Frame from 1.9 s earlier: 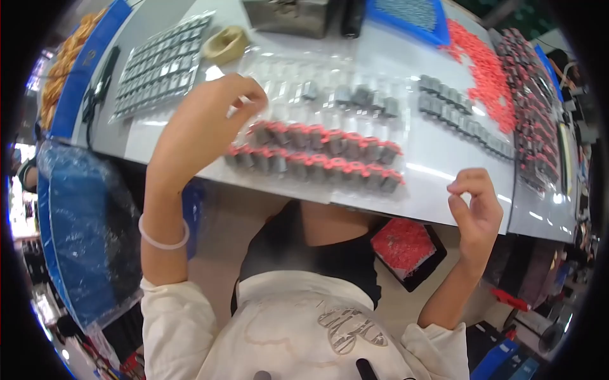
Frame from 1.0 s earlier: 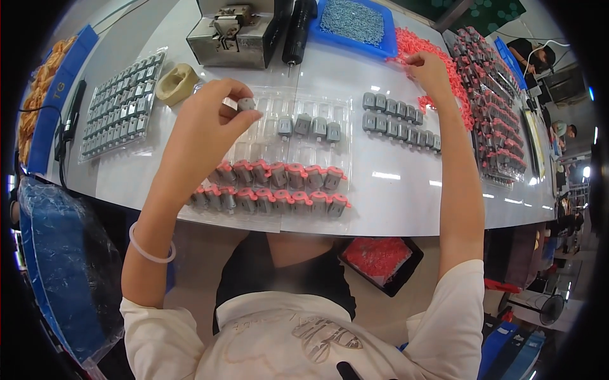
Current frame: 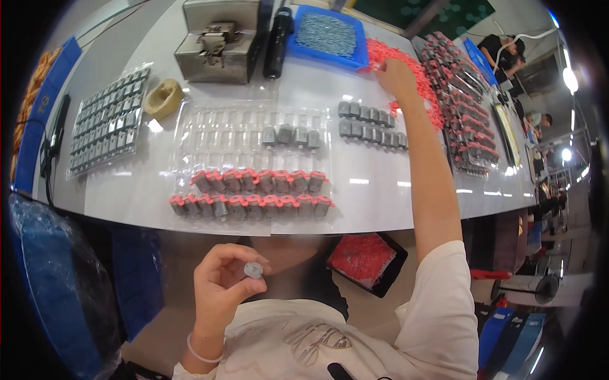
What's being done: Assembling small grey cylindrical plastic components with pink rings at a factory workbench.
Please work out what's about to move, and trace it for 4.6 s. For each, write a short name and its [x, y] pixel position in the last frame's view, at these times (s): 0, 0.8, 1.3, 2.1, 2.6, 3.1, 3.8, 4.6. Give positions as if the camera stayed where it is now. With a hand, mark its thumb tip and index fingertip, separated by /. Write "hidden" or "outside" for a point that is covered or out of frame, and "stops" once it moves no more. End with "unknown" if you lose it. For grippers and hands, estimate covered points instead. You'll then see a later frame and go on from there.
small grey cylindrical motor: [253, 271] [301, 275] [301, 294] [297, 299] [302, 299] [302, 306] [298, 307] [188, 184]
pink plastic ring: hidden [315, 270] [298, 291] [308, 300] [311, 300] [310, 306] [306, 305] [187, 175]
left hand: [268, 287]/[251, 257] [306, 299]/[304, 257] [301, 300]/[302, 276] [297, 310]/[295, 286] [304, 313]/[300, 289] [306, 315]/[303, 292] [305, 316]/[300, 296] [191, 187]/[193, 168]
right hand: [378, 72]/[383, 70] [319, 270]/[319, 256] [310, 297]/[309, 292] [305, 318]/[300, 296] [310, 314]/[314, 297] [312, 322]/[315, 298] [311, 333]/[305, 306] [346, 257]/[349, 250]

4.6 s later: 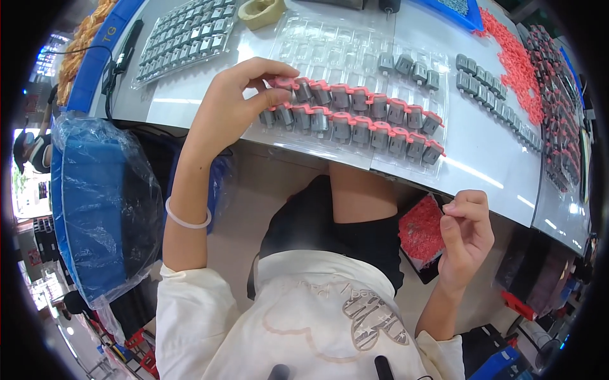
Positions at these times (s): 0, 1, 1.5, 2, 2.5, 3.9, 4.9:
small grey cylindrical motor: [385, 63] [388, 65] [358, 117] [349, 196] [344, 206] [378, 227] [392, 249]
pink plastic ring: hidden hidden hidden [471, 37] [470, 33] [394, 227] [403, 255]
left hand: [285, 96]/[292, 77] [383, 76]/[381, 51] [362, 136]/[345, 95] [348, 214]/[346, 177] [340, 222]/[339, 185] [373, 241]/[381, 205] [396, 260]/[389, 215]
right hand: [443, 219]/[450, 211] [533, 87]/[532, 82] [476, 34]/[477, 25] [473, 41]/[478, 39] [471, 40]/[472, 36] [388, 253]/[398, 224] [394, 284]/[402, 248]

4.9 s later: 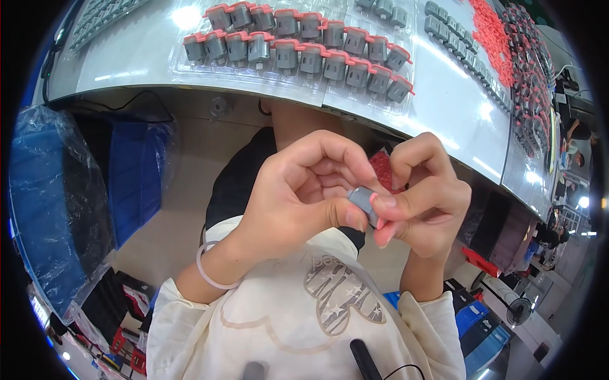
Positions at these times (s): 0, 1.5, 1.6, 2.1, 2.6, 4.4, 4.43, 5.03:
small grey cylindrical motor: [363, 202] [174, 18] [172, 22] [311, 153] [351, 207] [200, 25] [199, 26] hidden
pink plastic ring: [378, 210] [175, 13] [170, 15] [307, 132] [358, 186] [201, 17] [199, 17] hidden
left hand: [372, 218]/[353, 160] [176, 22]/[181, 3] [173, 25]/[174, 4] [299, 164]/[294, 114] [340, 215]/[357, 177] [200, 26]/[205, 13] [196, 26]/[203, 11] outside
right hand: [368, 249]/[376, 200] [401, 155]/[401, 146] [401, 156]/[401, 145] [294, 218]/[332, 119] [345, 251]/[365, 183] [383, 181]/[377, 157] [382, 178]/[376, 157] [384, 158]/[379, 152]

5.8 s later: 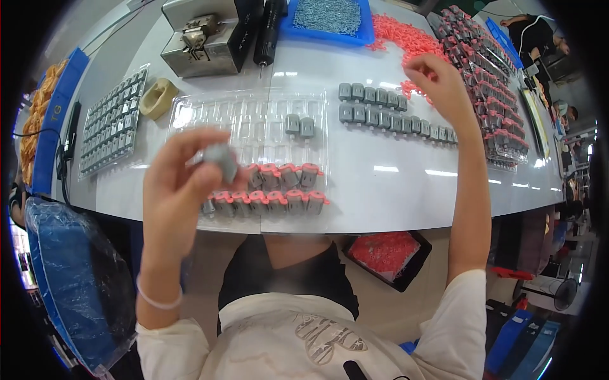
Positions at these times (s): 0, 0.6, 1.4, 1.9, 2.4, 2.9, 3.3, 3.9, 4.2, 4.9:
small grey cylindrical motor: [219, 161] [241, 259] [280, 290] [277, 323] [277, 326] [264, 314] [291, 206] [316, 149] stops
small grey cylindrical motor: [293, 124] [293, 124] [293, 124] [293, 124] [293, 124] [293, 124] [293, 124] [293, 124] [293, 126] [251, 93]
pink plastic ring: hidden [376, 44] [305, 298] [277, 331] [281, 330] [270, 318] [295, 200] [317, 139] stops
left hand: [220, 162]/[224, 138] [239, 270]/[245, 240] [274, 300]/[278, 269] [286, 330]/[284, 305] [287, 328]/[280, 304] [277, 323]/[267, 279] [237, 299]/[230, 248] [217, 171]/[229, 157] [292, 119]/[282, 107] [262, 100]/[258, 88]
right hand: [411, 75]/[411, 71] [371, 45]/[379, 39] [333, 293]/[339, 285] [290, 332]/[286, 321] [290, 342]/[288, 327] [277, 341]/[275, 307] [312, 199]/[302, 174] [334, 149]/[330, 133] [367, 129]/[359, 110] [385, 53]/[383, 44]

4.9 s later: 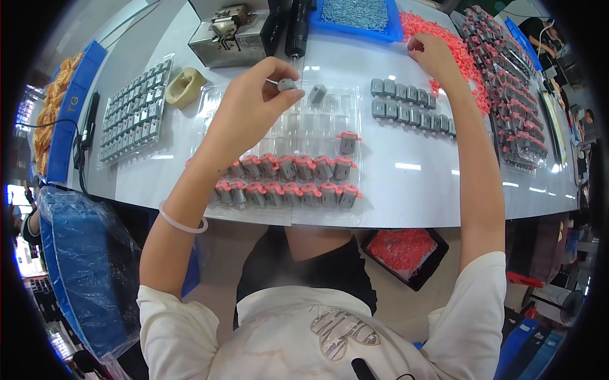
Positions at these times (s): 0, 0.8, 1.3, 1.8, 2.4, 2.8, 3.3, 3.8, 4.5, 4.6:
small grey cylindrical motor: [286, 85] [297, 255] [300, 282] [315, 300] [314, 297] [315, 294] [313, 291] [313, 309] [312, 296] [310, 291]
pink plastic ring: hidden [292, 258] [307, 294] [320, 313] [316, 303] [314, 296] [312, 287] [319, 313] [319, 298] [317, 291]
left hand: [298, 94]/[293, 81] [299, 271]/[295, 237] [301, 297]/[302, 265] [306, 308]/[318, 284] [306, 303]/[306, 273] [312, 307]/[309, 280] [312, 299]/[306, 278] [324, 329]/[309, 285] [325, 309]/[304, 260] [321, 303]/[302, 241]
right hand: [413, 53]/[411, 44] [310, 277]/[301, 257] [314, 294]/[305, 280] [329, 297]/[308, 289] [314, 323]/[309, 279] [318, 310]/[324, 296] [322, 302]/[320, 290] [324, 330]/[325, 307] [326, 308]/[325, 296] [320, 312]/[321, 280]

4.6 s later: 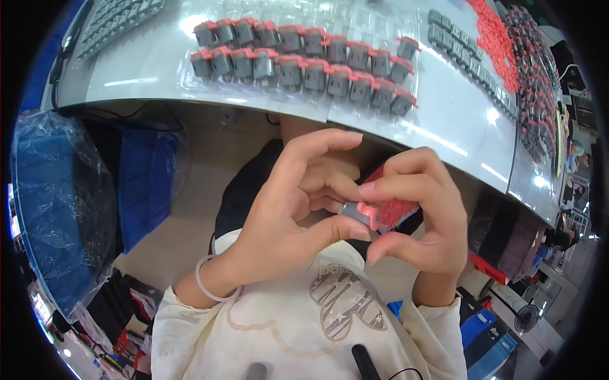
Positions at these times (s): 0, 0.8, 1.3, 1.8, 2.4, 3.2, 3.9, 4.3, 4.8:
small grey cylindrical motor: [356, 214] [393, 44] stops
small grey cylindrical motor: outside outside outside [356, 1] [300, 151] [348, 190] [343, 206] [358, 221] [373, 222]
pink plastic ring: [369, 214] [390, 36] [390, 31] stops
pink plastic ring: hidden hidden hidden [474, 22] [463, 15] [358, 184] [356, 209] [375, 213] [399, 217]
left hand: [365, 234]/[350, 139] outside outside [357, 4]/outside [307, 171]/[313, 128] [349, 208]/[347, 167] [347, 223]/[353, 184] [350, 235]/[363, 202] [361, 230]/[375, 201]
right hand: [360, 248]/[369, 199] [396, 51]/[399, 42] [491, 33]/[491, 32] [477, 27]/[480, 26] [471, 14]/[461, 14] [370, 195]/[376, 174] [370, 217]/[373, 198] [386, 225]/[387, 225] [394, 222]/[406, 220]

